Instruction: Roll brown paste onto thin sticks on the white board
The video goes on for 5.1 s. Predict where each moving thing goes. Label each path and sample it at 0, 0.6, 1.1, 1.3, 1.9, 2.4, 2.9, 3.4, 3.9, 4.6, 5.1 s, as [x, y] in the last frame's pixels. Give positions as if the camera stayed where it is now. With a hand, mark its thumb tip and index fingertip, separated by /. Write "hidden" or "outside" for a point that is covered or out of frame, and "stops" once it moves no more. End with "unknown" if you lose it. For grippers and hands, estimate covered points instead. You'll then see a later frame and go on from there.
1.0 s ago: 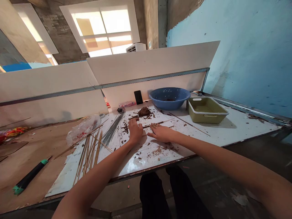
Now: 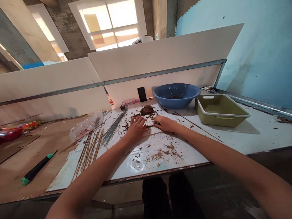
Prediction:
thin stick coated with brown paste: [151, 126] [151, 121] [151, 122] [150, 122] [150, 122] [149, 120] stops
left hand: [145, 125]/[148, 122] [146, 125]/[146, 122] [145, 123]/[145, 125] [144, 120]/[144, 125] [147, 124]/[146, 123] [144, 121]/[145, 121] [143, 120]/[142, 123] [143, 119]/[137, 112] [141, 119]/[139, 115] stops
right hand: [153, 125]/[152, 126] [154, 122]/[151, 121] [154, 122]/[152, 123] [154, 121]/[153, 122] [156, 121]/[154, 122] stops

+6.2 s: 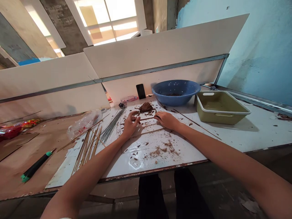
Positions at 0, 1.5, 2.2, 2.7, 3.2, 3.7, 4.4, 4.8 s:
left hand: [140, 117]/[138, 112] [138, 117]/[137, 114] [143, 119]/[142, 118] [141, 119]/[141, 120] [140, 118]/[140, 119] [139, 117]/[140, 120] [138, 117]/[136, 113] [138, 117]/[135, 113]

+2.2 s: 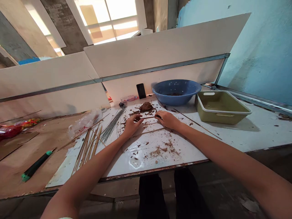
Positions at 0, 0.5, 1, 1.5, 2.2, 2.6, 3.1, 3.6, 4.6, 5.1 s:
left hand: [143, 119]/[142, 117] [141, 118]/[141, 119] [140, 118]/[140, 119] [139, 117]/[140, 120] [139, 116]/[136, 113] [138, 116]/[135, 112] [136, 116]/[134, 113] [141, 119]/[142, 119] [140, 117]/[140, 120] [139, 117]/[139, 118]

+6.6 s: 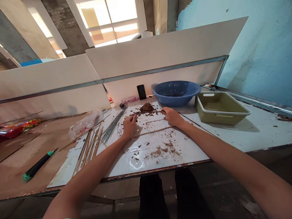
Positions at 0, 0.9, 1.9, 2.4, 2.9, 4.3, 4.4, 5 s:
thin stick coated with brown paste: [150, 113] [149, 119] [157, 123] [156, 124] [153, 124] stops
left hand: [136, 114]/[136, 123] [133, 121]/[136, 116] [148, 127]/[151, 127] [146, 125]/[150, 124] [135, 121]/[139, 117] stops
right hand: [162, 112]/[160, 113] [158, 117]/[156, 118] unknown

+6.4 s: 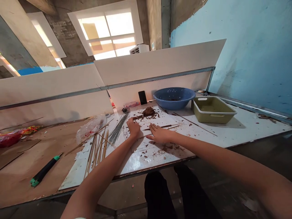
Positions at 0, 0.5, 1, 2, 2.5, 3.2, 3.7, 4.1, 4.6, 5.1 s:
thin stick coated with brown paste: [157, 128] [157, 126] [154, 124] [156, 126] [156, 129] [152, 121] stops
left hand: [135, 124]/[138, 119] [135, 123]/[138, 119] [135, 122]/[137, 119] [135, 122]/[138, 119] [136, 123]/[139, 120] [147, 123]/[149, 120] [149, 124]/[150, 124] [147, 123]/[148, 123] [146, 122]/[147, 123] [144, 122]/[146, 123]
right hand: [146, 137]/[148, 126] [144, 134]/[147, 124] [139, 128]/[145, 120] [141, 133]/[144, 124] [155, 138]/[152, 126] [156, 120]/[154, 120] stops

